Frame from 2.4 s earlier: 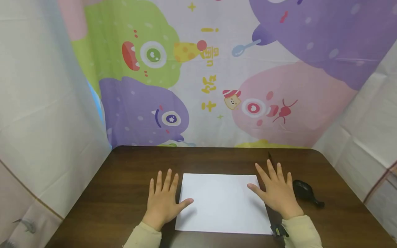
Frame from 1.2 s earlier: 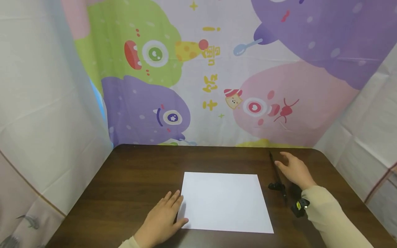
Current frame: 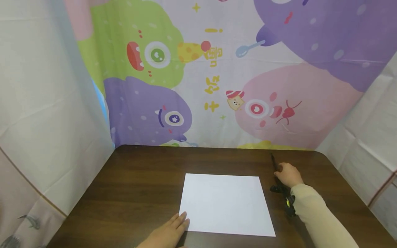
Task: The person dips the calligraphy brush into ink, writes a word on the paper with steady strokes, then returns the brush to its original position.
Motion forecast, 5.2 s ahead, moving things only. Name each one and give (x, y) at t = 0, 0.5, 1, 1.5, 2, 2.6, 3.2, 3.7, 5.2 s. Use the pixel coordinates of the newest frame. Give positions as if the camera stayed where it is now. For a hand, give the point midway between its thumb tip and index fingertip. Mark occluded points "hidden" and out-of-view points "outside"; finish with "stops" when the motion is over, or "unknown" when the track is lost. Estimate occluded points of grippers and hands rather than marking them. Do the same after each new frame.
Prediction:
dark calligraphy brush: (279, 178) (279, 179) (279, 179) (280, 178) (284, 168) (292, 157) (310, 149) (325, 153) (339, 166)
right hand: (272, 167) (273, 168) (272, 170) (273, 168) (277, 160) (286, 148) (302, 144) (316, 150) (328, 163)

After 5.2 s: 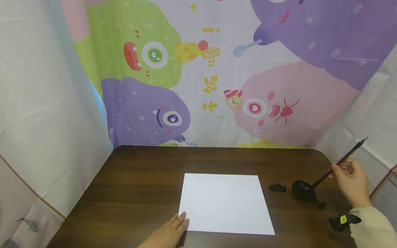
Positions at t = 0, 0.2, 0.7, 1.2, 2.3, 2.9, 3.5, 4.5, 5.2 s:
dark calligraphy brush: (337, 165) (337, 164) (332, 162) (330, 159) (297, 146) (266, 144) (238, 149) (211, 155) (204, 157)
right hand: (326, 162) (327, 160) (320, 159) (317, 158) (287, 145) (259, 143) (232, 148) (207, 154) (200, 156)

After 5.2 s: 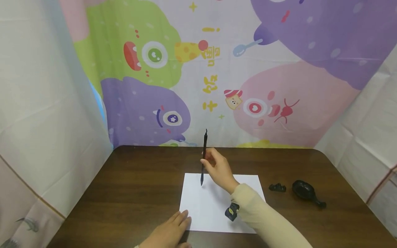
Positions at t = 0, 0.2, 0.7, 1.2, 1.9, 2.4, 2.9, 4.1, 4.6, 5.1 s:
dark calligraphy brush: (204, 157) (202, 158) (198, 159) (196, 160) (194, 164) (194, 165) (193, 167) (192, 171) (194, 171) (205, 159)
right hand: (200, 156) (198, 156) (194, 158) (193, 160) (191, 162) (190, 163) (190, 164) (189, 170) (190, 169) (200, 159)

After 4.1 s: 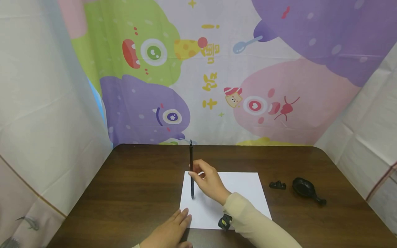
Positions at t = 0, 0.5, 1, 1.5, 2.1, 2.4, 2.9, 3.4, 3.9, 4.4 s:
dark calligraphy brush: (192, 169) (193, 169) (205, 158) (202, 160) (201, 162) (201, 163) stops
right hand: (189, 168) (190, 167) (200, 157) (198, 159) (197, 161) (198, 163) (198, 164) (198, 165) (198, 164) (199, 162)

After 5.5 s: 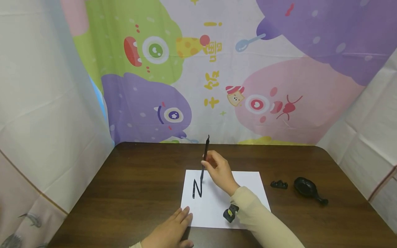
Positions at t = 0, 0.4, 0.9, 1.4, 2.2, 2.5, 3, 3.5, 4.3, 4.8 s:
dark calligraphy brush: (205, 159) (205, 158) (206, 158) (210, 159) (209, 161) (209, 162) (209, 163) stops
right hand: (200, 158) (201, 157) (202, 156) (205, 157) (204, 162) (204, 162) stops

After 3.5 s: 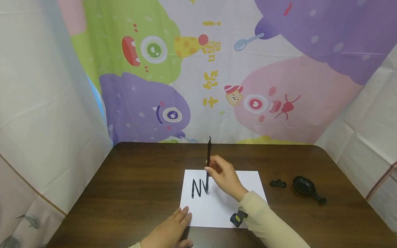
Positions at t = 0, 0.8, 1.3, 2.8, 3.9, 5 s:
dark calligraphy brush: (208, 165) (210, 165) (211, 164) (214, 160) (219, 158) (218, 161)
right hand: (204, 164) (205, 164) (206, 163) (209, 159) (214, 158) (213, 161)

